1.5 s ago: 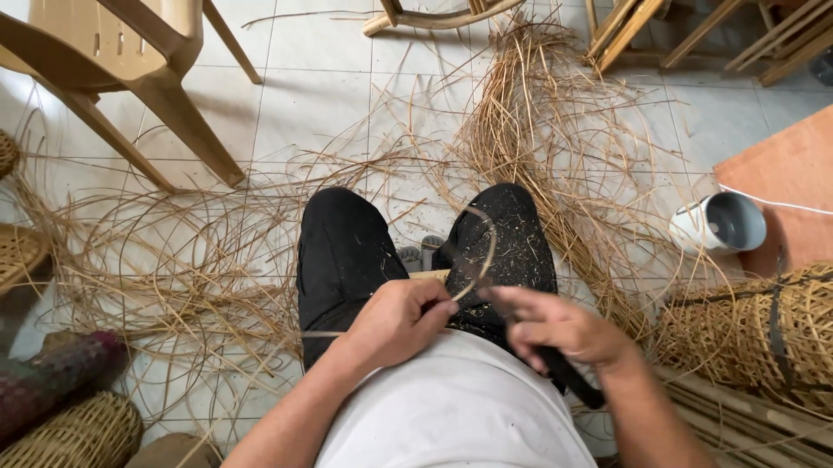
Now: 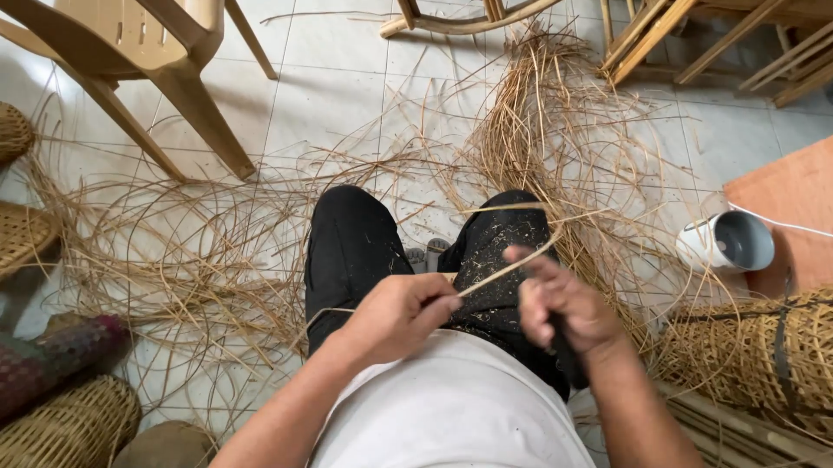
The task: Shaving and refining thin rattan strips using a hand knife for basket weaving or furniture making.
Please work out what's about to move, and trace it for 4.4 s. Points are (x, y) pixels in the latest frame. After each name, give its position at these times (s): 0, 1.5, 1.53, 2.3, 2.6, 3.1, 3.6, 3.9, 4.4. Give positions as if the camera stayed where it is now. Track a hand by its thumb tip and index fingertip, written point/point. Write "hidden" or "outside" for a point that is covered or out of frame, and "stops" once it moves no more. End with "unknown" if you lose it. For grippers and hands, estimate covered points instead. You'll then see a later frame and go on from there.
black-handled knife: (549, 313) (533, 312) (552, 305) (642, 222) (502, 307) (534, 281) (542, 295) (571, 289) (523, 321)
thin rattan strip: (501, 273) (497, 267) (497, 269) (505, 261) (472, 258) (499, 251) (498, 241) (506, 262) (494, 268)
left hand: (451, 304)/(454, 312) (445, 308)/(448, 321) (439, 313)/(441, 326) (398, 326)/(396, 340) (448, 289)/(452, 301) (428, 290)/(434, 289) (433, 295)/(439, 304) (415, 323)/(418, 335) (425, 311)/(430, 322)
right hand: (541, 292)/(511, 249) (519, 294)/(490, 256) (537, 280)/(510, 244) (656, 214)/(613, 177) (505, 307)/(475, 268) (528, 274)/(503, 238) (530, 270)/(488, 234) (559, 269)/(525, 231) (508, 297)/(465, 261)

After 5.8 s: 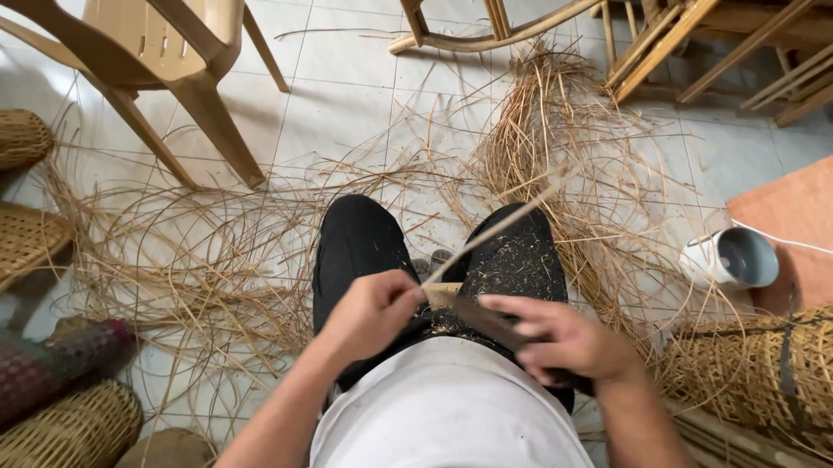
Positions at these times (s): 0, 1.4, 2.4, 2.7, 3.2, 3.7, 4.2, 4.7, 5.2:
black-handled knife: (510, 338) (505, 321) (590, 267) (494, 317) (481, 320) (479, 329) (516, 339) (624, 290) (479, 322)
thin rattan strip: (475, 243) (475, 275) (476, 245) (486, 275) (490, 277) (494, 276) (490, 269) (471, 241) (496, 272)
left hand: (416, 299)/(419, 308) (428, 324)/(426, 329) (391, 333)/(391, 339) (450, 311)/(455, 313) (440, 324)/(437, 332) (443, 326)/(444, 331) (430, 327)/(428, 335) (394, 334)/(396, 342) (446, 313)/(460, 323)
right hand: (525, 359)/(487, 301) (495, 308)/(469, 277) (588, 251)/(553, 221) (493, 311)/(467, 281) (488, 324)/(454, 291) (479, 334)/(454, 318) (501, 326)/(465, 291) (618, 274)/(586, 225) (477, 333)/(453, 279)

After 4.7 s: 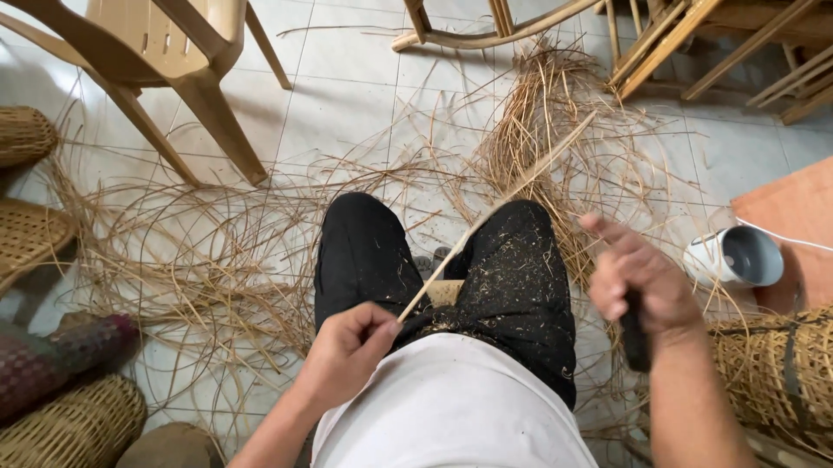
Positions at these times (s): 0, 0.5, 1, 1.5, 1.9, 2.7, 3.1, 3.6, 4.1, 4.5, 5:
black-handled knife: (625, 283) (478, 319) (543, 279) (563, 279) (514, 300) (483, 330) (483, 330) (488, 336) (483, 339) (474, 335) (519, 315)
thin rattan strip: (469, 237) (494, 268) (512, 255) (543, 236) (536, 261) (514, 292) (515, 293) (510, 288) (505, 284) (496, 278) (486, 292)
left hand: (393, 332)/(395, 340) (444, 311)/(458, 321) (484, 273)/(487, 277) (520, 253)/(525, 254) (494, 290)/(507, 298) (472, 343)/(483, 334) (472, 343)/(468, 342) (451, 333)/(479, 320) (455, 337)/(473, 328) (452, 338)/(472, 327) (451, 332)/(464, 324)
right hand: (619, 267)/(585, 218) (476, 330)/(451, 276) (534, 278)/(521, 227) (560, 288)/(549, 259) (516, 310)/(501, 258) (491, 351)/(465, 297) (489, 353)/(464, 303) (491, 357)/(471, 319) (489, 358)/(464, 290) (480, 355)/(462, 285) (495, 337)/(490, 325)

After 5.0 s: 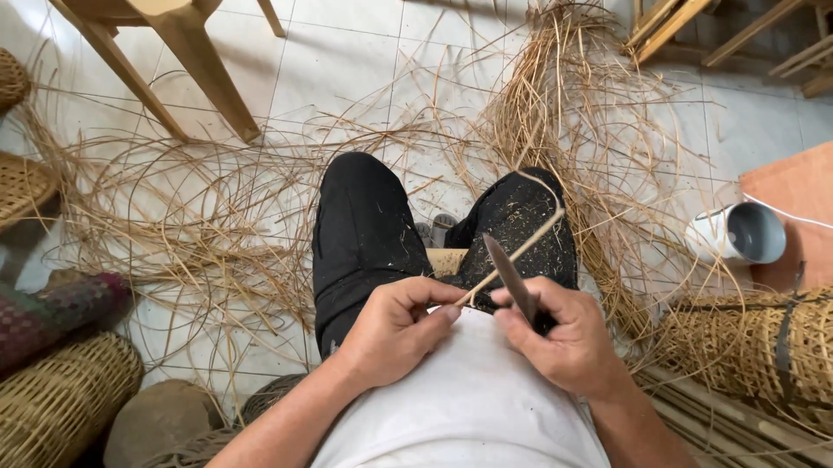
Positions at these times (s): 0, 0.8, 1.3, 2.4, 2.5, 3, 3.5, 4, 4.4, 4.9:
black-handled knife: (526, 302) (497, 303) (492, 309) (506, 318) (507, 321) (506, 325) (491, 339) (500, 318) (489, 320) (486, 326)
thin rattan strip: (492, 276) (469, 263) (446, 262) (454, 266) (454, 266) (464, 269) (484, 275) (477, 257) (503, 267) (517, 276)
left hand: (453, 315)/(467, 308) (454, 319)/(470, 307) (458, 327)/(470, 323) (457, 344)/(478, 333) (457, 346)/(478, 333) (464, 335)/(468, 335) (465, 340)/(474, 326) (455, 300)/(469, 298) (457, 336)/(489, 313) (480, 344)/(498, 328)
right hand: (499, 322)/(495, 311) (475, 312)/(479, 307) (473, 323)/(481, 320) (492, 341)/(491, 336) (497, 344)/(492, 339) (499, 339)/(487, 324) (488, 333)/(487, 318) (500, 347)/(479, 282) (495, 346)/(480, 266) (490, 357)/(473, 269)

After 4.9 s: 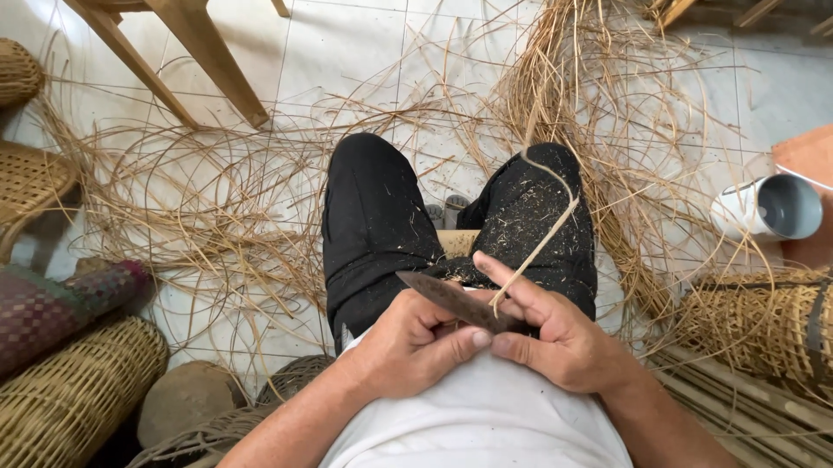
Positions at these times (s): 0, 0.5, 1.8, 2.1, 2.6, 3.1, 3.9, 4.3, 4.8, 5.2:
black-handled knife: (492, 319) (491, 313) (523, 320) (535, 312) (572, 293) (560, 323) (603, 347) (605, 326) (602, 316) (617, 304)
thin rattan strip: (523, 266) (522, 263) (536, 271) (538, 264) (530, 297) (523, 313) (509, 343) (504, 342) (501, 345) (496, 343)
left hand: (484, 338)/(503, 321) (483, 330)/(493, 321) (478, 326)/(495, 307) (477, 324)/(499, 309) (467, 336)/(500, 319) (495, 336)/(508, 318) (480, 380)/(488, 370) (467, 383)/(473, 377) (449, 392)/(456, 390) (438, 408)/(443, 408)
right hand: (496, 350)/(477, 260) (490, 342)/(470, 277) (533, 339)/(507, 300) (549, 333)/(515, 298) (593, 322)/(556, 299) (583, 352)/(551, 330) (622, 380)/(586, 351) (619, 363)/(591, 333) (618, 351)/(592, 327) (630, 337)/(603, 314)

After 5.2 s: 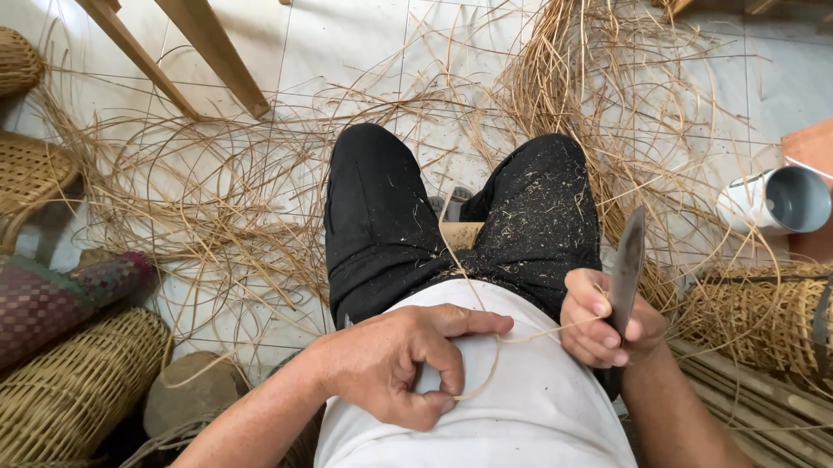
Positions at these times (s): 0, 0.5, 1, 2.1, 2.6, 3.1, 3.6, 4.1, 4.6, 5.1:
black-handled knife: (621, 299) (648, 275) (709, 333) (556, 279) (477, 268) (471, 245) (478, 253) (498, 227) (518, 217) (497, 233)
thin rattan strip: (497, 338) (510, 327) (521, 294) (472, 245) (456, 264) (433, 251) (439, 279) (461, 247) (513, 203) (477, 169)
left hand: (438, 403)/(444, 403) (432, 409)/(438, 413) (441, 366)/(448, 359) (464, 259)/(488, 268) (435, 299)/(453, 317) (388, 303)/(413, 239) (378, 342)/(417, 266) (463, 263)/(462, 198) (502, 236)/(495, 171) (478, 196)/(476, 195)
right hand: (634, 333)/(607, 309) (660, 289)/(641, 273) (703, 381)/(681, 343) (543, 270)/(525, 221) (460, 291)/(445, 284) (444, 250)/(453, 252) (455, 274)/(461, 275) (484, 252)/(479, 258) (516, 214)/(502, 235) (500, 202)/(470, 210)

